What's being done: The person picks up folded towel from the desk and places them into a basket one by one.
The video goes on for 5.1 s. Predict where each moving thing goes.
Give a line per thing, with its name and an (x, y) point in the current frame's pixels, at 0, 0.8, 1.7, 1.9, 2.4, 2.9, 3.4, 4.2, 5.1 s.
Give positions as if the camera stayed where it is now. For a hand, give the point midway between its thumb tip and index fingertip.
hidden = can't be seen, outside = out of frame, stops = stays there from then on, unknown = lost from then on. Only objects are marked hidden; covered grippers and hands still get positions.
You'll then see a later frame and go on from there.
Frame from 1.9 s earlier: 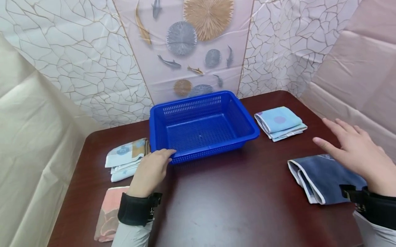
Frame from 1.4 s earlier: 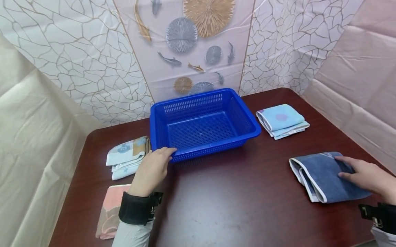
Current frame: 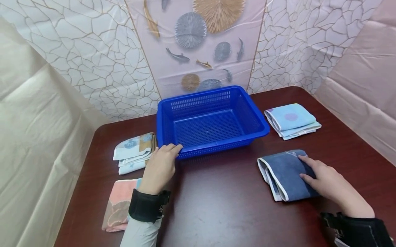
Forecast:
dark blue folded towel: (290, 176) (257, 181) (235, 190) (235, 189) (235, 189) (233, 190) (233, 192) (234, 191) (231, 194)
left hand: (184, 150) (183, 149) (184, 148) (191, 164) (215, 190) (220, 190) (223, 186) (217, 186) (222, 191)
right hand: (302, 166) (269, 170) (252, 168) (260, 165) (255, 171) (252, 175) (249, 181) (246, 177) (242, 179)

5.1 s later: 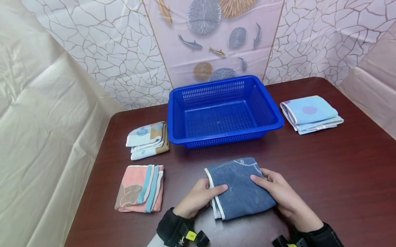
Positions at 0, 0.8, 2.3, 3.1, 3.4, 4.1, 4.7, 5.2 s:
dark blue folded towel: (240, 188) (238, 189) (237, 172) (237, 152) (233, 140) (227, 123) (224, 110) (219, 98)
left hand: (231, 184) (227, 188) (221, 165) (221, 144) (217, 135) (212, 119) (212, 108) (208, 98)
right hand: (252, 173) (252, 175) (256, 154) (259, 134) (255, 124) (247, 109) (243, 98) (236, 85)

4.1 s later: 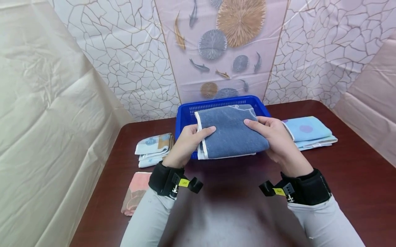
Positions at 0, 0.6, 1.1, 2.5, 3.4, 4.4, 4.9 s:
dark blue folded towel: (230, 132) (228, 122) (224, 112) (215, 110) (221, 126) (219, 129) (219, 129)
left hand: (217, 128) (218, 119) (214, 112) (208, 108) (213, 121) (209, 116) (202, 142)
right hand: (247, 121) (244, 112) (239, 101) (228, 101) (233, 117) (237, 108) (271, 88)

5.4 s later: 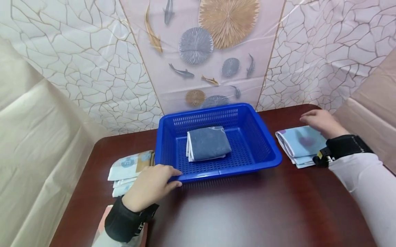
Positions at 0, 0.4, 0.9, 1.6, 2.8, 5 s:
light blue dotted towel: (303, 145) (302, 149) (300, 163) (315, 193) (258, 235) (217, 244)
left hand: (185, 178) (186, 178) (186, 176) (186, 175) (186, 175) (210, 223)

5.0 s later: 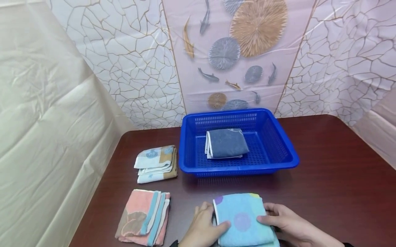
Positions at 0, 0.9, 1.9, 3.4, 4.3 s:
light blue dotted towel: (244, 221) (243, 221) (246, 202) (238, 145) (233, 135)
left hand: (228, 214) (232, 210) (229, 186) (224, 134) (221, 125)
right hand: (258, 212) (255, 207) (260, 183) (252, 132) (245, 123)

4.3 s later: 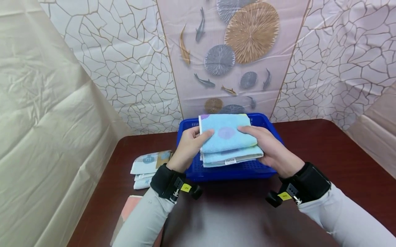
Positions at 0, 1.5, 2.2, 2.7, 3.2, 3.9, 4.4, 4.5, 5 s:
light blue dotted towel: (228, 139) (224, 129) (222, 134) (223, 141) (224, 142) stops
left hand: (216, 129) (217, 123) (215, 129) (215, 135) (214, 134) (211, 133) (181, 149) (173, 155) (138, 182)
right hand: (240, 127) (235, 120) (234, 125) (233, 128) (235, 128) (237, 128) (238, 139) (239, 142) (242, 153)

